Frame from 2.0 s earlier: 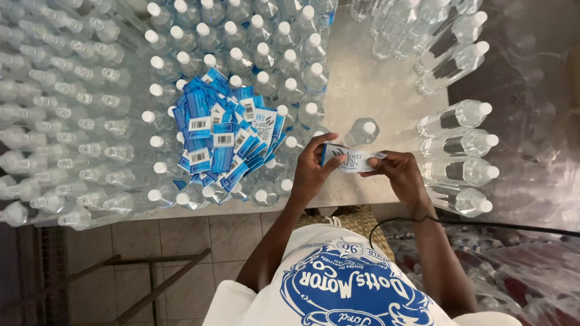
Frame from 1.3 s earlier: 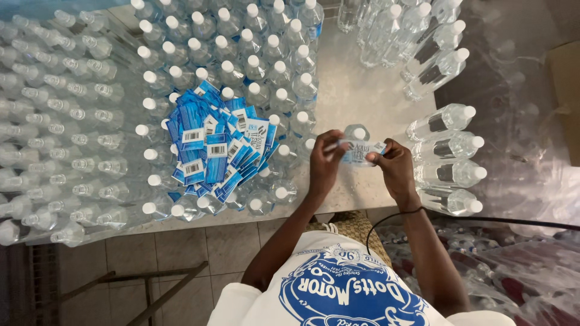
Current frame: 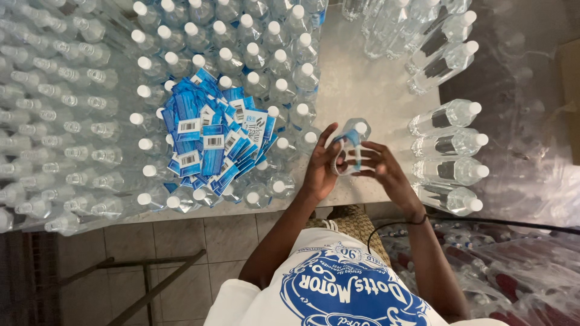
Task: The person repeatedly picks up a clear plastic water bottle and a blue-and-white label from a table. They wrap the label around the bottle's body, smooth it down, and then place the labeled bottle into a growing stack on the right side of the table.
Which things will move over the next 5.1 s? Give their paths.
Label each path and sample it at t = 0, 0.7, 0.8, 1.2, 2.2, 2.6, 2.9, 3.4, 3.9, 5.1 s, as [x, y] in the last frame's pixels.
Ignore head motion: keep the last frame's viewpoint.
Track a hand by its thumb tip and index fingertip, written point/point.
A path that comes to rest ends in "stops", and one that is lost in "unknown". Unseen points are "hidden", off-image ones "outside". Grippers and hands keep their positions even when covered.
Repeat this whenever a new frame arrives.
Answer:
clear water bottle with white cap: [357, 130] [357, 130] [357, 130] [357, 130] [357, 132] [356, 134] [355, 134] [354, 134] [356, 134] [297, 172]
blue-and-white sleeve label: [349, 152] [359, 142] [362, 143] [361, 123] [359, 130] [359, 137] [359, 140] [358, 142] hidden hidden
left hand: [337, 146]/[335, 128] [339, 128]/[346, 116] [343, 125]/[350, 114] [357, 120]/[354, 111] [347, 128]/[348, 113] [344, 126]/[346, 115] [341, 125]/[345, 115] [337, 128]/[345, 117] [337, 130]/[344, 119] [231, 185]/[220, 168]
right hand: [382, 165]/[362, 143] [377, 148]/[378, 136] [381, 144]/[381, 134] [375, 120]/[374, 116] [348, 144]/[381, 115] [345, 145]/[375, 118] [345, 147]/[370, 123] [343, 144]/[369, 123] [357, 145]/[379, 119] [300, 178]/[300, 162]

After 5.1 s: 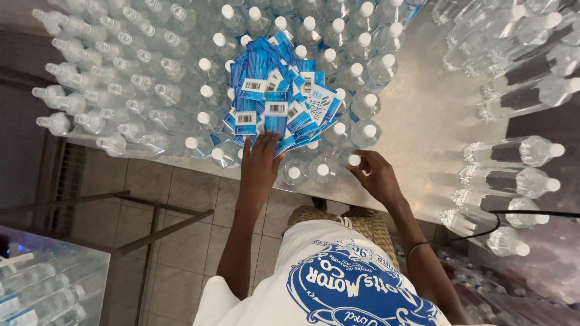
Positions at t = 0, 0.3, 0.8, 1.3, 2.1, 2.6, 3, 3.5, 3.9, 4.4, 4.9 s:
clear water bottle with white cap: [487, 233] [487, 233] [487, 233] [477, 229] [408, 142] [415, 141] stops
blue-and-white sleeve label: [275, 116] [285, 126] [288, 123] [285, 130] [378, 154] [406, 161] [408, 161] [418, 155] [419, 158] [401, 162] [415, 154]
left hand: [285, 153]/[279, 133] [286, 152]/[289, 147] [283, 138]/[281, 133] [281, 130]/[273, 123] [370, 158]/[371, 145] [397, 158]/[403, 146] [403, 156]/[403, 146] [408, 152]/[403, 138] [402, 155]/[406, 150] [410, 141]/[412, 128] [406, 130]/[412, 125]
right hand: [350, 167]/[355, 151] [358, 173]/[365, 153] [496, 196]/[504, 190] [492, 232]/[506, 229] [406, 145]/[413, 133] [432, 167]/[426, 163] [426, 166]/[430, 170] [431, 164]/[442, 170] [414, 174]/[441, 173] [426, 190]/[417, 165] [446, 149]/[443, 143]

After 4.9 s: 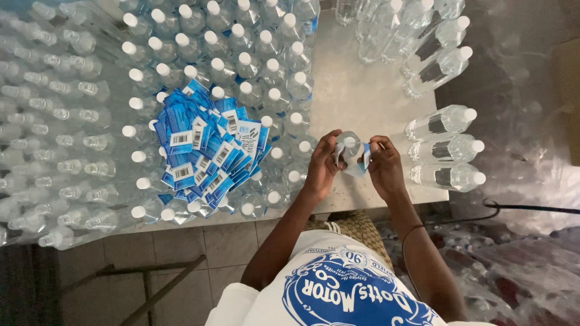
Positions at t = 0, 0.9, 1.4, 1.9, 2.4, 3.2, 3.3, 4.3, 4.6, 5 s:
blue-and-white sleeve label: [353, 156] [354, 145] [351, 144] [353, 151] [351, 154] [350, 156] [350, 156] [347, 152] [346, 153] hidden
left hand: [333, 140]/[339, 132] [341, 135]/[337, 119] [340, 132]/[341, 121] [341, 131]/[346, 123] [331, 132]/[342, 126] [329, 134]/[341, 129] [327, 135]/[339, 131] [339, 155]/[331, 138] [339, 155]/[330, 138] [340, 171]/[327, 152]
right hand: [375, 145]/[371, 140] [363, 132]/[362, 129] [340, 158]/[367, 124] [336, 162]/[361, 130] [334, 160]/[360, 132] [333, 160]/[359, 133] [333, 160]/[359, 132] [331, 157]/[360, 133] [331, 156]/[362, 133] [333, 158]/[349, 141]

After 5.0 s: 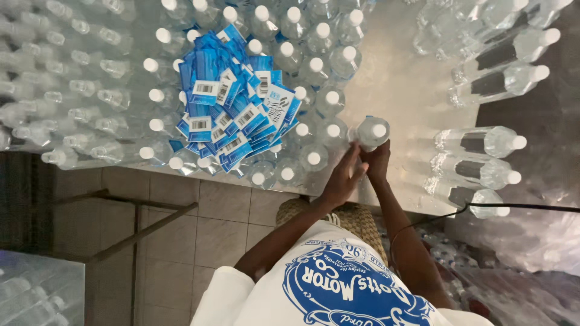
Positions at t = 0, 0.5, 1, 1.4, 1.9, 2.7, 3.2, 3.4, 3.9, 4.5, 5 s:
clear water bottle with white cap: [372, 133] [357, 91] stops
clear water bottle with white cap: [467, 197] [467, 197] [467, 197] [459, 195] [406, 161] [384, 143] stops
blue-and-white sleeve label: [207, 79] [207, 79] [204, 87] [312, 156] [358, 172] [371, 170] [369, 172] [368, 164] [371, 163] [371, 163] [365, 164]
left hand: [366, 165]/[356, 140] [213, 127]/[208, 106] [215, 102]/[215, 98] [307, 142]/[297, 119] [363, 170]/[351, 131] [384, 164]/[384, 159] [376, 180]/[382, 157] [364, 173]/[366, 147] [367, 165]/[369, 143] [368, 165]/[369, 144] [368, 172]/[367, 151]
right hand: [356, 146]/[378, 133] [342, 120]/[364, 93] [452, 145]/[466, 137] [481, 197]/[497, 200] [414, 162]/[424, 157] [387, 168]/[380, 162] [389, 171]/[391, 168] [389, 169]/[393, 170] [384, 171]/[379, 167] [385, 173]/[387, 175] [380, 173]/[382, 173]

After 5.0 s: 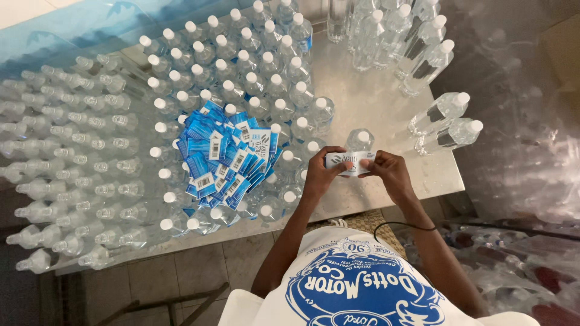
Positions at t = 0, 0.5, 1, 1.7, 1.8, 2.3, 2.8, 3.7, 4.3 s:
left hand: [350, 163]/[343, 148] [349, 167]/[340, 154] [346, 168]/[340, 156] [348, 165]/[340, 155] [347, 165]/[341, 155] [347, 166]/[340, 161] [350, 163]/[347, 162] [354, 175]/[349, 162] [351, 170]/[349, 160]
right hand: [363, 162]/[365, 163] [356, 170]/[359, 168] [356, 164]/[359, 164] [357, 168]/[362, 168] [360, 167]/[365, 168] [360, 165]/[367, 172] [359, 168]/[364, 170] [366, 162]/[368, 171] [364, 175]/[367, 172]

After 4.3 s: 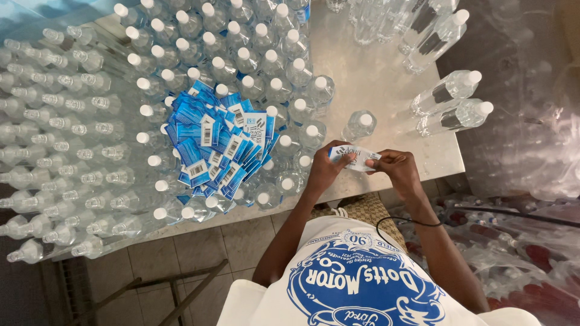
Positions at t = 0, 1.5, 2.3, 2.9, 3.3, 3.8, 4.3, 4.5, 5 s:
blue-and-white sleeve label: [354, 158] [365, 150] [351, 163] [369, 152] [367, 146] [370, 116] [367, 114] [365, 120] [366, 121]
left hand: [352, 156]/[351, 146] [344, 145]/[346, 139] [335, 144]/[334, 126] [351, 147]/[351, 128] [340, 137]/[349, 124] [354, 110]/[357, 102] [357, 118]/[355, 98] [360, 134]/[353, 107] [358, 126]/[354, 104]
right hand: [367, 162]/[369, 158] [361, 164]/[376, 167] [364, 176]/[368, 178] [387, 152]/[374, 143] [386, 140]/[381, 135] [378, 106]/[377, 103] [385, 116]/[379, 104] [369, 138]/[384, 109] [366, 136]/[378, 110]

